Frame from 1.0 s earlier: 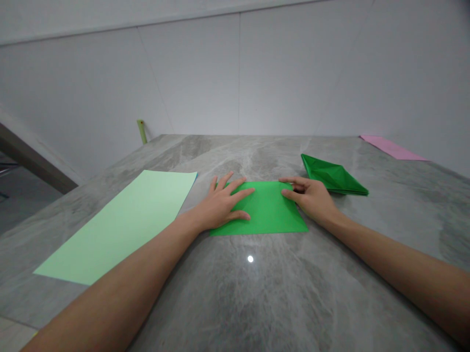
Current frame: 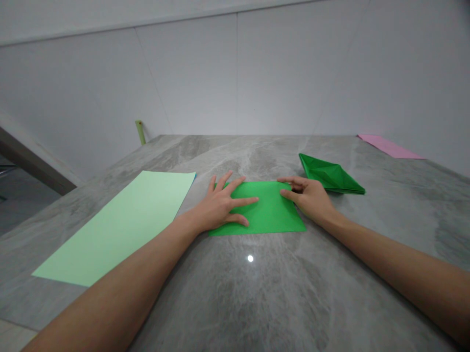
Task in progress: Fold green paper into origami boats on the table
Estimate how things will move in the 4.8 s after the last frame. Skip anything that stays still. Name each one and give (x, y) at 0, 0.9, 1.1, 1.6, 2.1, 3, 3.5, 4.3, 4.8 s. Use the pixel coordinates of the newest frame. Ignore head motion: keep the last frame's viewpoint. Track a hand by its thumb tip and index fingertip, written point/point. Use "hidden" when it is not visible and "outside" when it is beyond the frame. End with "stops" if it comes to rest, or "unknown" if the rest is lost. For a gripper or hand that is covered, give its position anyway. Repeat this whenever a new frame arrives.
left hand: (248, 225)/(257, 201) (243, 221)/(265, 229) (233, 221)/(271, 236) (229, 227)/(272, 238) (246, 222)/(268, 213) (256, 217)/(238, 189) (248, 206)/(222, 186) (237, 207)/(226, 188) (243, 204)/(226, 187)
right hand: (280, 192)/(275, 182) (281, 192)/(276, 182) (281, 192)/(276, 182) (286, 193)/(275, 180) (269, 223)/(250, 199) (257, 223)/(251, 200) (257, 223)/(251, 200) (231, 211)/(230, 191) (248, 210)/(245, 187)

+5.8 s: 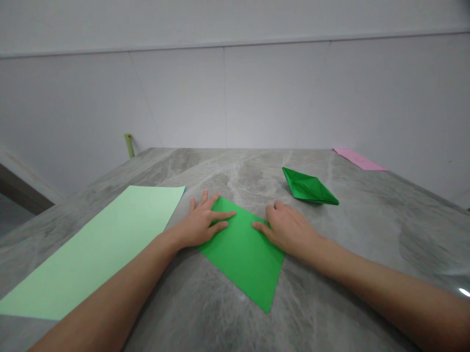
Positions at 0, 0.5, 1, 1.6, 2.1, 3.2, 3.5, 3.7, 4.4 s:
bright green paper sheet: (242, 242) (237, 243) (236, 214) (239, 280) (242, 290) (242, 292) (244, 294) (246, 295) (206, 268)
left hand: (226, 224)/(233, 214) (223, 212)/(213, 186) (225, 206)/(222, 206) (230, 204)/(226, 201) (246, 248)/(229, 249) (248, 233)/(228, 244) (246, 231)/(240, 240) (242, 230)/(236, 240) (202, 198)/(196, 205)
right hand: (255, 224)/(266, 219) (250, 223)/(257, 229) (257, 202)/(265, 212) (245, 229)/(262, 239) (241, 246)/(259, 249) (241, 235)/(252, 241) (241, 237)/(250, 242) (241, 236)/(250, 241) (242, 240)/(253, 244)

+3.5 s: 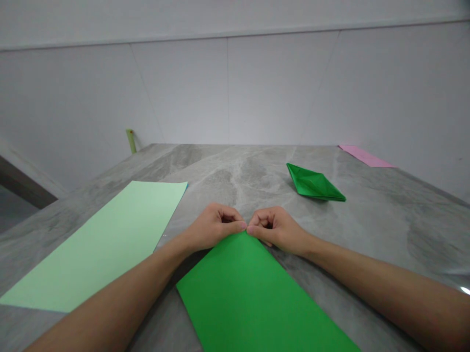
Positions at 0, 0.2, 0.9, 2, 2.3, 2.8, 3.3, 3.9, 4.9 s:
bright green paper sheet: (248, 290) (251, 291) (210, 264) (178, 221) (205, 267) (237, 258) (241, 223) (239, 214) (244, 222)
left hand: (250, 227)/(244, 236) (246, 226)/(240, 236) (206, 193)/(199, 200) (161, 174)/(163, 190) (211, 194)/(200, 207) (210, 175)/(230, 201) (228, 196)/(228, 198) (228, 201)/(230, 198) (225, 205)/(236, 199)
right hand: (245, 233)/(254, 238) (245, 232)/(254, 238) (246, 236)/(258, 240) (254, 227)/(265, 232) (252, 211)/(256, 218) (253, 212)/(268, 227) (264, 193)/(269, 205) (263, 197)/(270, 209) (262, 205)/(255, 203)

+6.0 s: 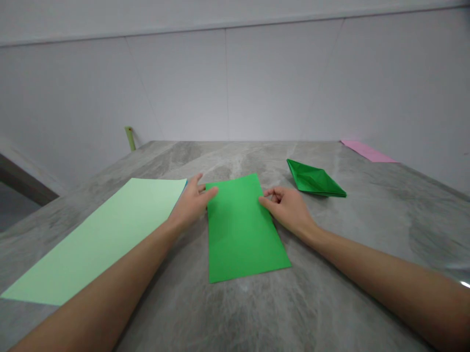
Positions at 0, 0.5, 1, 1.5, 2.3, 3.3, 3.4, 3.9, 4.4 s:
bright green paper sheet: (241, 224) (241, 229) (240, 230) (240, 229) (240, 229) (251, 242) (249, 230) (247, 216) (246, 190)
left hand: (215, 184)/(211, 175) (241, 224)/(239, 202) unknown
right hand: (262, 197)/(265, 195) (236, 223)/(240, 199) (238, 212)/(247, 191) (249, 237)/(252, 202) outside/(276, 274) (264, 204)/(264, 203) (270, 196)/(270, 200) (270, 194)/(270, 200) (275, 193)/(273, 198)

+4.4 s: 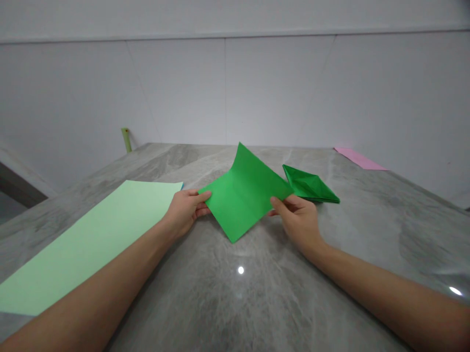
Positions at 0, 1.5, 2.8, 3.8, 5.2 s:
bright green paper sheet: (242, 195) (248, 238) (245, 238) stops
left hand: (213, 195)/(215, 196) (221, 227)/(223, 211) (218, 234)/(221, 210) unknown
right hand: (271, 199)/(268, 203) (260, 241)/(239, 223) (238, 270)/(233, 225) (237, 271)/(232, 226) (240, 263)/(229, 227)

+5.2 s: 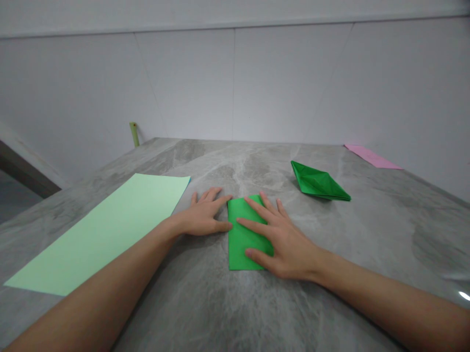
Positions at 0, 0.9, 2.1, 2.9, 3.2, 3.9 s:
left hand: (232, 227)/(231, 197) (226, 222)/(230, 197) (226, 220)/(230, 196) (229, 221)/(229, 195) (231, 215)/(228, 193) (232, 227)/(228, 194)
right hand: (248, 256)/(236, 221) (246, 261)/(234, 228) (246, 262)/(234, 228) (247, 260)/(233, 231) stops

